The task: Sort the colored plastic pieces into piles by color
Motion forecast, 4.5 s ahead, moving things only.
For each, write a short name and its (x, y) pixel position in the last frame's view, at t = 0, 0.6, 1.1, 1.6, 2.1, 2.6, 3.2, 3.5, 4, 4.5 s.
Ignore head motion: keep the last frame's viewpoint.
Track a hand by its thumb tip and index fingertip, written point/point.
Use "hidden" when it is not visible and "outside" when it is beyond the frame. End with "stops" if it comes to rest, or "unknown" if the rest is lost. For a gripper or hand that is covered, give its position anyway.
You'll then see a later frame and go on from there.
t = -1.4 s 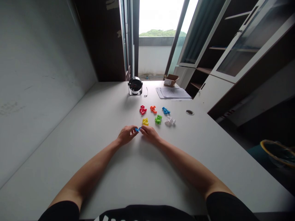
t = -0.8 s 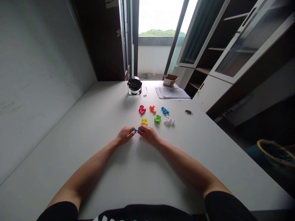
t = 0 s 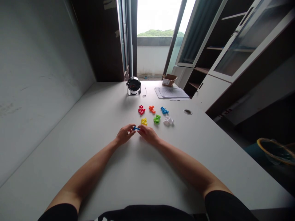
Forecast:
small blue plastic piece: (136, 129) (136, 129) (165, 110) (166, 111) hidden hidden hidden hidden hidden hidden
left hand: (136, 131)/(136, 126) (136, 131)/(135, 128) (133, 130)/(135, 127) (134, 131)/(136, 130) (132, 129)/(133, 131) (130, 129)/(130, 131) (129, 130)/(128, 131) (125, 132)/(125, 133) (126, 136)/(127, 133) (132, 144)/(132, 130)
right hand: (138, 131)/(139, 130) (139, 131)/(138, 130) (164, 109)/(166, 109) (166, 109)/(168, 110) (144, 129)/(147, 132) (142, 134)/(146, 137) (142, 136)/(144, 137) (145, 139)/(145, 139) (145, 140)/(143, 138) (142, 142)/(141, 132)

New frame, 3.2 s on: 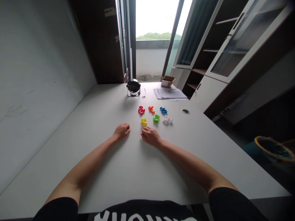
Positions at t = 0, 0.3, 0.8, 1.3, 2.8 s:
left hand: (130, 130)/(129, 131) (126, 132)/(126, 132) (127, 135)/(128, 132) (132, 142)/(133, 130) (133, 141)/(133, 130)

